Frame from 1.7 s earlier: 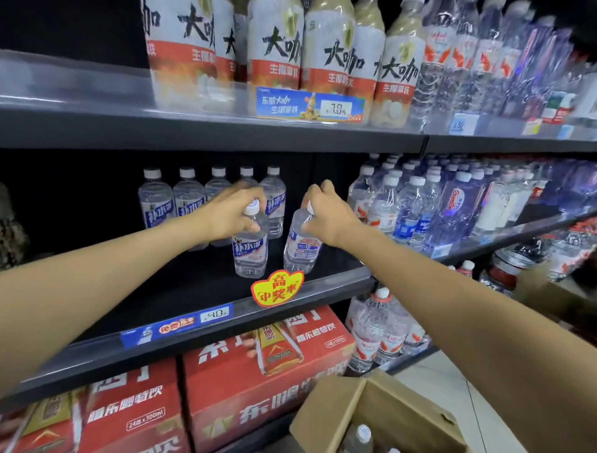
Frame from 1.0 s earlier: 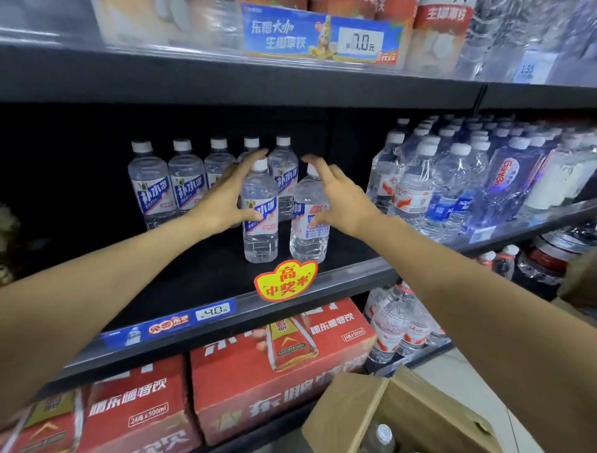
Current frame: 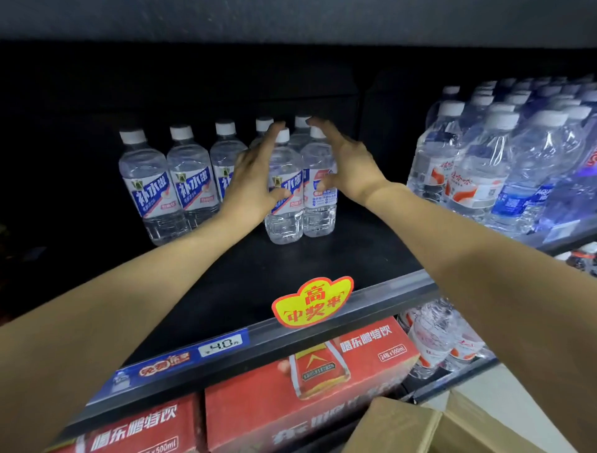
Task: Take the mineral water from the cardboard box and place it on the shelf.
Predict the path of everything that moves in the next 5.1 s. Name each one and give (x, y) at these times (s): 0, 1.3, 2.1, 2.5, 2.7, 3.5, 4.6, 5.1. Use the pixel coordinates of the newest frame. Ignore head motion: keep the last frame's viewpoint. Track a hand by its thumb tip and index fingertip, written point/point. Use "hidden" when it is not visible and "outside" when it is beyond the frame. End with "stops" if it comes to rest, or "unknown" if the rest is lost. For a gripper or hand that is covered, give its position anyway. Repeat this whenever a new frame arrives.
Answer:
left hand: (287, 188)/(276, 120) (294, 175)/(312, 136) (338, 127)/(331, 121) (340, 131)/(316, 131) (336, 139)/(318, 126) (455, 372)/(459, 340) outside outside
right hand: (326, 186)/(313, 120) (339, 207)/(349, 176) (324, 164)/(334, 144) (333, 165)/(333, 149) (334, 178)/(335, 144) (540, 436)/(533, 388) outside outside

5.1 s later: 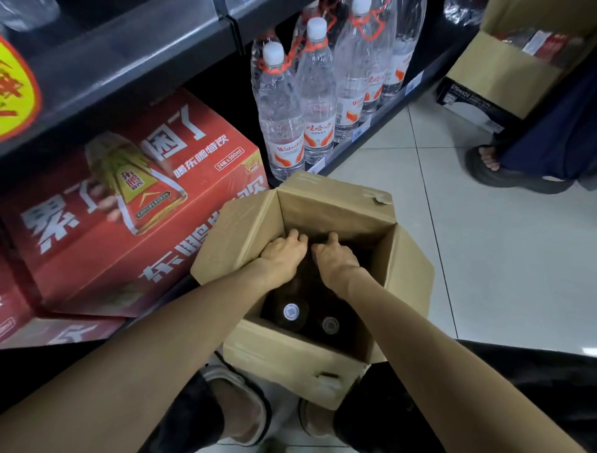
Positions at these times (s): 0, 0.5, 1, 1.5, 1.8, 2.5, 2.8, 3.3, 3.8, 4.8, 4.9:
small water bottle with blue label: (294, 266) (285, 279) (230, 286) hidden hidden outside outside outside outside outside outside
small water bottle with blue label: (325, 269) (317, 269) (317, 261) hidden hidden outside outside outside outside outside outside
left hand: (288, 261)/(299, 236) (286, 256)/(289, 241) (240, 224)/(250, 200) unknown
right hand: (324, 264)/(318, 241) (327, 262)/(313, 229) (327, 210)/(315, 168) unknown

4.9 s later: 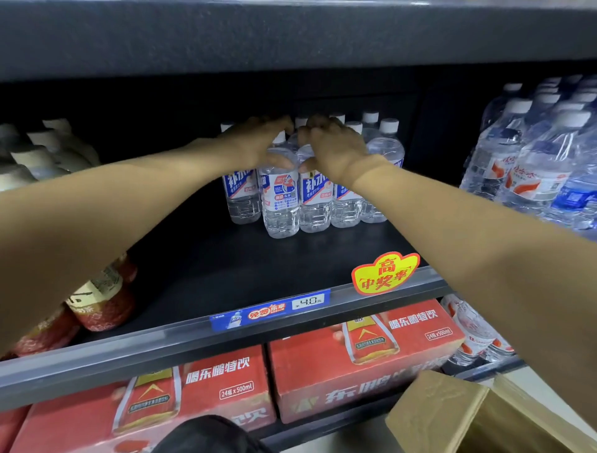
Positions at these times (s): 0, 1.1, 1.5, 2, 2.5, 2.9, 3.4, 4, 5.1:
left hand: (293, 167)/(289, 141) (287, 144)/(271, 129) (280, 159)/(304, 132) (402, 212)/(407, 196) (572, 382)/(583, 360) outside outside outside outside
right hand: (302, 168)/(298, 137) (323, 164)/(297, 133) (348, 202)/(340, 161) (551, 280)/(554, 263) outside outside outside outside outside

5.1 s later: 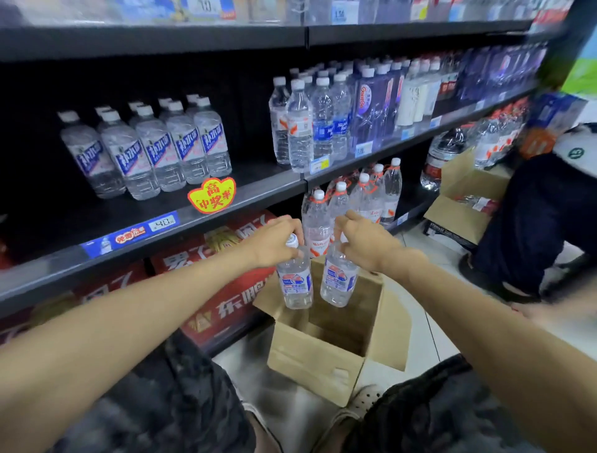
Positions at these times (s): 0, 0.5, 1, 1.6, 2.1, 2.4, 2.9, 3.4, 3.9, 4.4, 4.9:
small water bottle with blue label: (295, 275) (183, 211) (15, 140) (25, 160) (44, 159) (52, 159) (59, 158) (62, 153) (67, 154) (71, 151) (70, 146)
small water bottle with blue label: (340, 274) (286, 217) (187, 152) (132, 151) (134, 173) (125, 171) (127, 168) (128, 165) (129, 167) (131, 168) (134, 168)
left hand: (304, 253)/(301, 241) (217, 190)/(210, 172) (94, 141)/(82, 120) (75, 163)/(64, 148) (75, 149)/(68, 135) (79, 142)/(70, 126) (72, 137)/(59, 124) (79, 130)/(63, 122) (66, 132)/(66, 116) (80, 129)/(63, 116) (82, 132)/(66, 114)
right hand: (342, 242)/(339, 234) (276, 175)/(282, 166) (191, 106)/(176, 94) (160, 132)/(116, 117) (142, 148)/(121, 138) (114, 138)/(107, 129) (111, 134)/(101, 120) (113, 131)/(98, 119) (117, 133)/(100, 120) (116, 131)/(104, 117) (104, 129)/(110, 114)

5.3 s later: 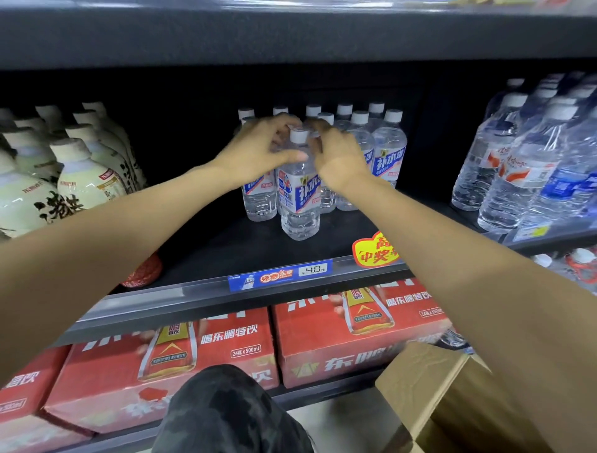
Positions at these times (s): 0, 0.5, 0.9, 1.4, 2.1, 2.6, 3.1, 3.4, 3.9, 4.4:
small water bottle with blue label: (299, 188) (289, 191) (265, 190) (259, 189) stops
left hand: (305, 159)/(301, 130) (297, 151)/(292, 133) (262, 152)/(265, 135) (258, 152)/(266, 128) (395, 239)/(410, 214) (500, 353)/(514, 335) (476, 430)/(491, 417) (470, 439)/(485, 426) stops
right hand: (315, 140)/(312, 131) (315, 188)/(308, 167) (285, 192)/(283, 167) (287, 208)/(283, 191) (497, 294)/(492, 274) (569, 417)/(551, 391) outside outside outside outside

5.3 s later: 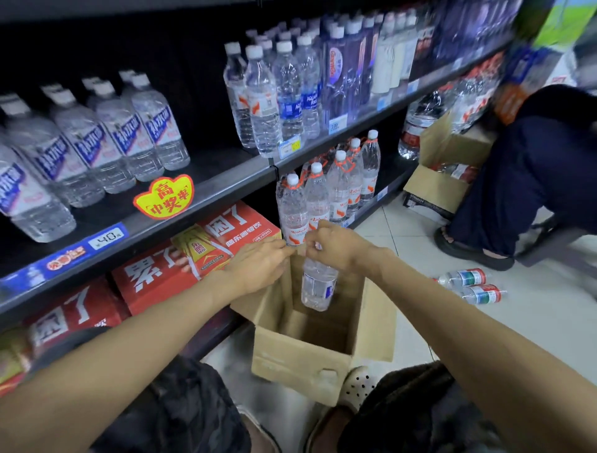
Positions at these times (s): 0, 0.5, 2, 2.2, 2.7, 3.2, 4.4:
small water bottle with blue label: (319, 278) (266, 205) (76, 166) (74, 168) (69, 166) (60, 167) (28, 192)
left hand: (287, 262)/(295, 247) (264, 202)/(254, 162) (96, 177)/(69, 136) (91, 180)/(62, 136) (76, 177)/(44, 121) (37, 127)/(27, 105) (42, 155)/(49, 126)
right hand: (305, 250)/(312, 252) (250, 156)/(258, 153) (83, 164)/(96, 143) (70, 164)/(89, 140) (54, 159)/(85, 137) (76, 178)/(84, 148) (139, 197)/(131, 170)

